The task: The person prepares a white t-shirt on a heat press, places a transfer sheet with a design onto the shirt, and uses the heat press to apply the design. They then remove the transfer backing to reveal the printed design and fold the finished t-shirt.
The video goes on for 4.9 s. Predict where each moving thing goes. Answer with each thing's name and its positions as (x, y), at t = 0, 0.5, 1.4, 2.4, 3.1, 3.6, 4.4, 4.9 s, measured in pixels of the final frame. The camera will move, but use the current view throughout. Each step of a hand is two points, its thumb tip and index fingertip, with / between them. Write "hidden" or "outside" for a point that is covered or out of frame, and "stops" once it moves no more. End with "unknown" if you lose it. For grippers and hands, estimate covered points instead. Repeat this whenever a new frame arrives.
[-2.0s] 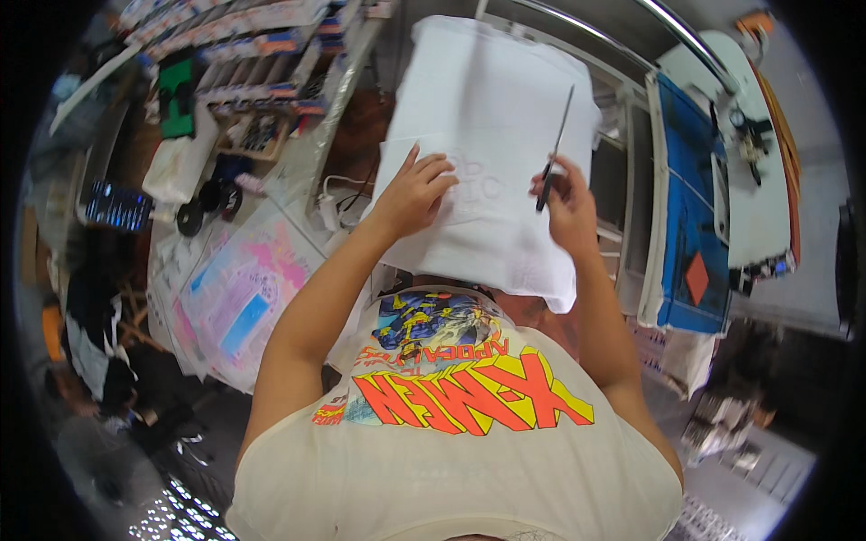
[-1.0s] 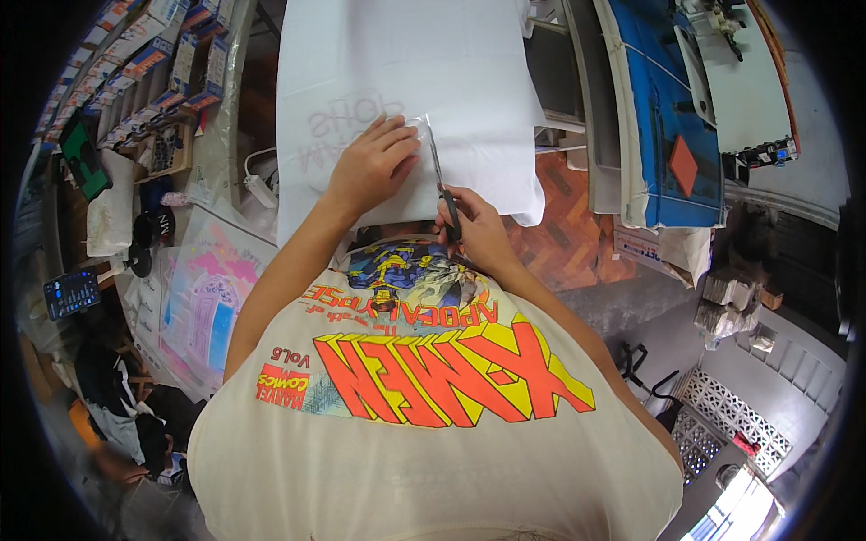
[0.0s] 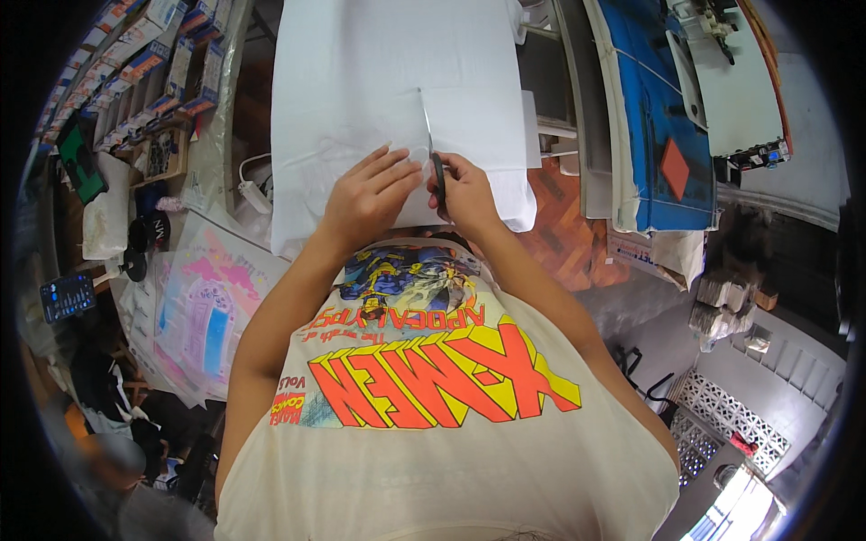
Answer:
black-handled scissors: (433, 154) (436, 205) (409, 195) (412, 133) (403, 180) (397, 176) (396, 166) (398, 160)
clear Magic Shop transfer sheet: (359, 149) (345, 117) (339, 111) (344, 128) (324, 123) (322, 129) (324, 138) (325, 147)
left hand: (408, 188)/(417, 171) (372, 147)/(364, 111) (385, 157)/(390, 147) (389, 169)/(369, 140) (374, 144)/(381, 130) (378, 149)/(383, 134) (380, 155)/(388, 142) (383, 166)/(388, 151)
right hand: (428, 168)/(424, 160) (442, 228)/(435, 212) (407, 210)/(408, 198) (416, 155)/(413, 146) (403, 197)/(401, 188) (399, 195)/(398, 188) (398, 181)/(395, 177) (399, 175)/(398, 166)

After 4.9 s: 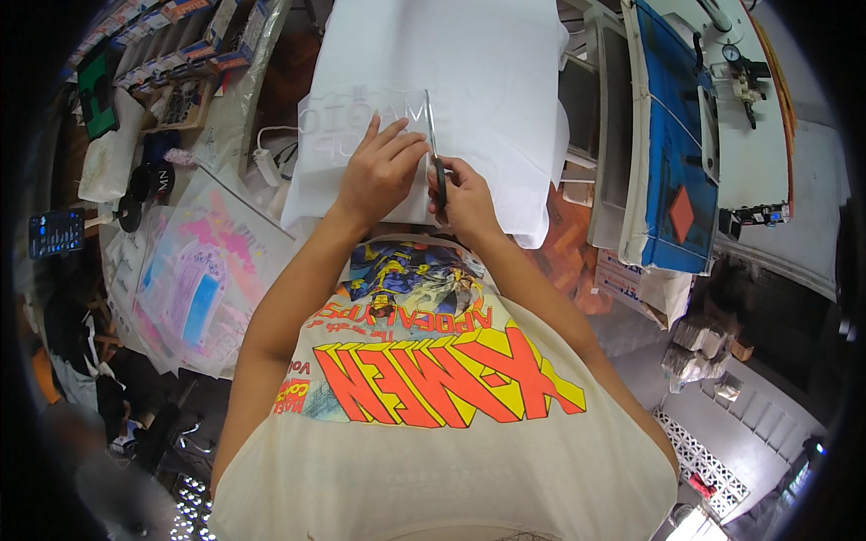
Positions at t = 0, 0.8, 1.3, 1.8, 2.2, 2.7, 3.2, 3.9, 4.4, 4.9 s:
black-handled scissors: (436, 157) (549, 191) (616, 194) (742, 149) (790, 132) (804, 177) stops
clear Magic Shop transfer sheet: (363, 128) (361, 121) (361, 121) (361, 121) (361, 121) (410, 27) (464, 19) (467, 13) stops
small strip of transfer film: hidden (500, 144) (351, 220) hidden hidden hidden hidden hidden hidden hidden
left hand: (414, 159)/(423, 145) (489, 125)/(472, 111) (347, 196)/(351, 197) (296, 250)/(310, 261) (281, 165)/(271, 172) (458, 72)/(462, 47) (420, 30)/(430, 14) (416, 47)/(419, 30) stops
right hand: (428, 172)/(426, 163) (528, 213)/(535, 190) (617, 192)/(633, 169) unknown

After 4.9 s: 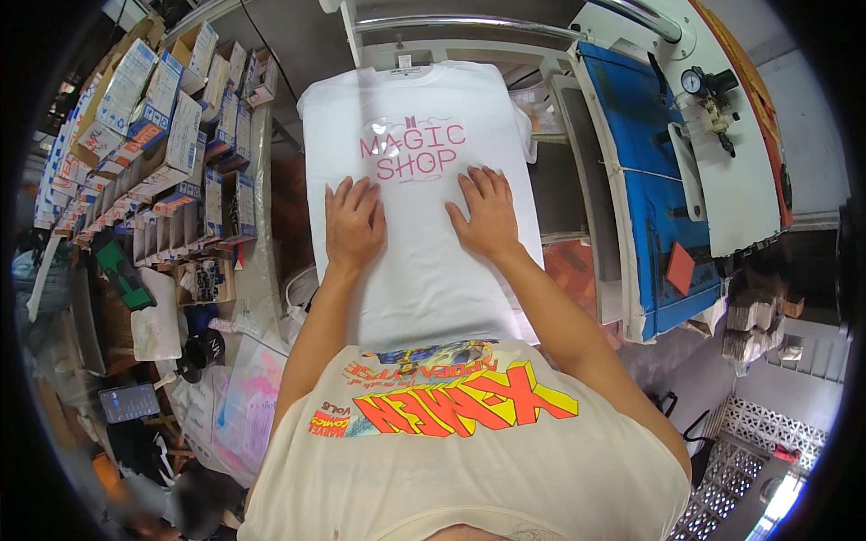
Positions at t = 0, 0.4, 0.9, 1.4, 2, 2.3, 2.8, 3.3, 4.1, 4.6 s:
left hand: (377, 206)/(376, 188) (376, 206)/(376, 189) (377, 206)/(376, 189) (375, 206)/(375, 189) (302, 170)/(315, 180) (264, 176)/(280, 167) (269, 169)/(265, 161) (259, 167)/(262, 162) (375, 209)/(375, 190) (378, 209)/(377, 187)
right hand: (451, 206)/(463, 176) (451, 206)/(464, 176) (453, 205)/(464, 176) (451, 205)/(462, 176) (522, 143)/(503, 160) (546, 132)/(537, 128) (555, 135)/(555, 121) (554, 130)/(555, 117) (459, 203)/(465, 175) (460, 205)/(464, 175)

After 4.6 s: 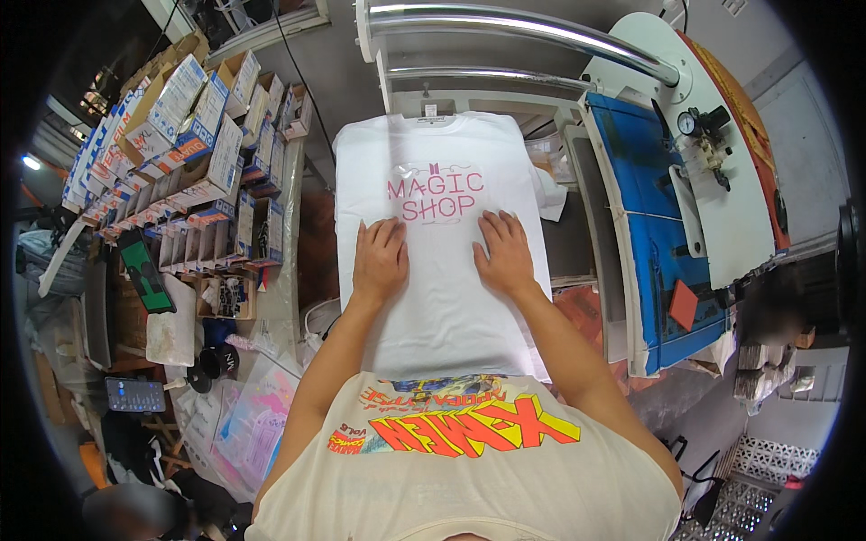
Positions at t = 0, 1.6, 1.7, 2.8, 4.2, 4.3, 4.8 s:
left hand: (402, 246)/(402, 226) (285, 204)/(291, 201) (286, 203)/(292, 199) (384, 244)/(382, 231) (395, 246)/(400, 228) (394, 247)/(399, 228) (392, 236)/(399, 221)
right hand: (478, 247)/(483, 219) (570, 183)/(571, 181) (572, 185)/(573, 183) (499, 234)/(514, 205) (482, 246)/(488, 219) (483, 246)/(489, 218) (491, 223)/(496, 206)

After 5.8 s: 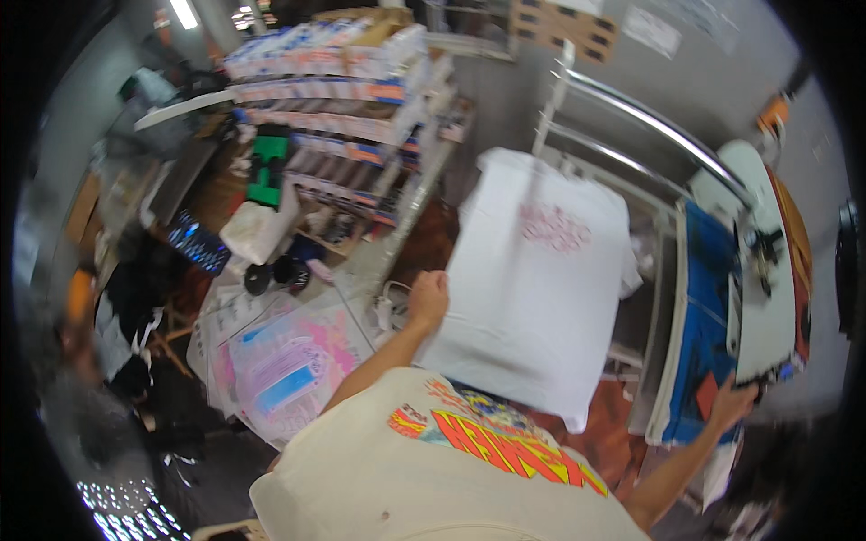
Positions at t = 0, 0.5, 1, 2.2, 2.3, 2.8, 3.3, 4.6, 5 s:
heat press head with blue platen: (731, 311) (736, 302) (732, 311) (731, 315) (729, 316) (662, 297) (577, 263) (566, 295) (566, 295)
left hand: (443, 279)/(441, 278) (453, 285)/(448, 287) (452, 284)/(443, 286) (458, 320)/(461, 301) (461, 318)/(464, 299) (445, 316)/(453, 304) (373, 329)/(377, 319) outside outside
right hand: (734, 373)/(752, 383) (738, 380)/(753, 380) (658, 367)/(665, 361) (733, 370)/(751, 383) (728, 374)/(749, 385) (666, 369)/(714, 361) (559, 327)/(633, 285) (468, 433)/(460, 398) outside

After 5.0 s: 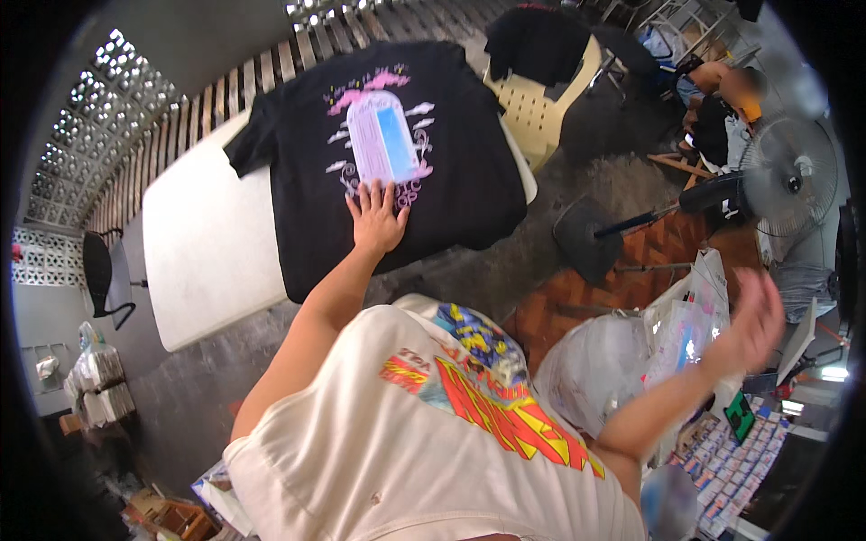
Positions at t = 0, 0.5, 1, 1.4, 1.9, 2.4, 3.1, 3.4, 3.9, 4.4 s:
left hand: (406, 209)/(388, 182) (382, 242)/(369, 215) (360, 219)/(352, 192) (360, 218)/(350, 191) (344, 199)/(322, 177) (485, 342)/(481, 341) (587, 466)/(588, 466) (617, 487)/(620, 486) (648, 496)/(657, 492) (583, 473)/(583, 466)
right hand: (757, 292)/(754, 273) (430, 216)/(433, 186) (473, 266)/(480, 239) (518, 366)/(523, 370) (544, 368)/(552, 359) (518, 421)/(520, 413) (599, 461)/(597, 453) (643, 405)/(641, 400) (695, 439)/(696, 434) outside

